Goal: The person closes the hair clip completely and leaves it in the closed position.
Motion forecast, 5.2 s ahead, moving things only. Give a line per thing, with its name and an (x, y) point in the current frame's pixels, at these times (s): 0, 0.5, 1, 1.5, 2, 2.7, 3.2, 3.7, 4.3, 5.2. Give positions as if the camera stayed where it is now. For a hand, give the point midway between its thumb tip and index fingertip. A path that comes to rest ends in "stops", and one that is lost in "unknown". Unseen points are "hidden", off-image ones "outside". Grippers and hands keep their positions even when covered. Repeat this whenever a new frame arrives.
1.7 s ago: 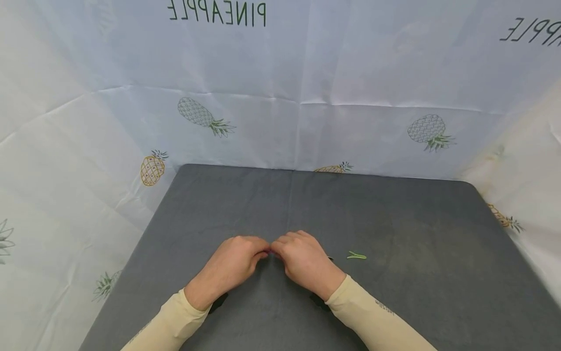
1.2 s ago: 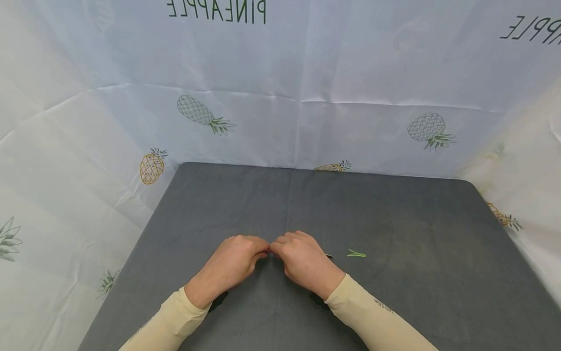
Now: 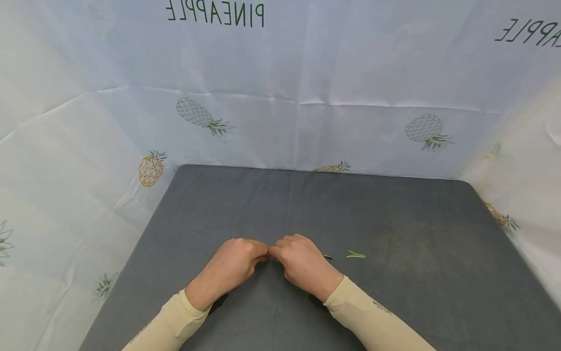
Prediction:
left hand: (263, 266) (262, 266) (263, 265) (261, 267) (260, 269) (261, 269) (266, 266) (267, 265) (266, 258) (292, 255)
right hand: (277, 261) (277, 263) (276, 261) (276, 264) (276, 268) (274, 269) (272, 266) (272, 265) (296, 259) (303, 257)

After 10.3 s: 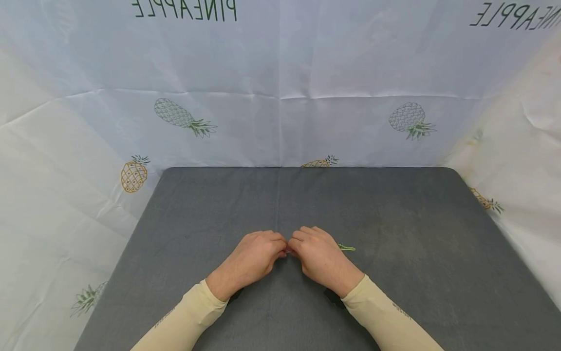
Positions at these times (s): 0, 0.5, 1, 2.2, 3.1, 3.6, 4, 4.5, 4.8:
left hand: (287, 256) (286, 257) (285, 257) (285, 254) (288, 251) (307, 253) stops
right hand: (294, 255) (294, 254) (293, 257) (291, 254) (314, 252) (321, 255) stops

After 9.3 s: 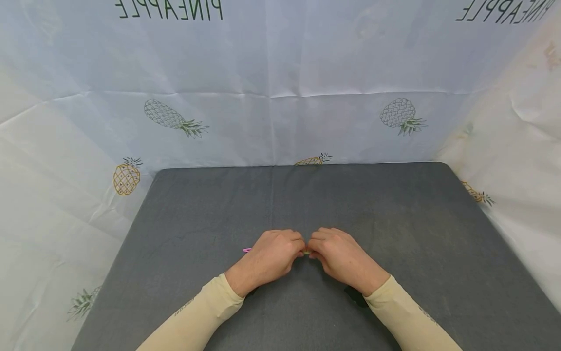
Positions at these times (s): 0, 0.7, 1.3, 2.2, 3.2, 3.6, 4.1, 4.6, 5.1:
left hand: (301, 255) (300, 253) (303, 253) (302, 253) (329, 250) (335, 249) (334, 249) (328, 251) (329, 255)
right hand: (310, 259) (309, 255) (309, 256) (311, 253) (344, 251) (346, 249) (344, 249) (342, 252) (341, 254)

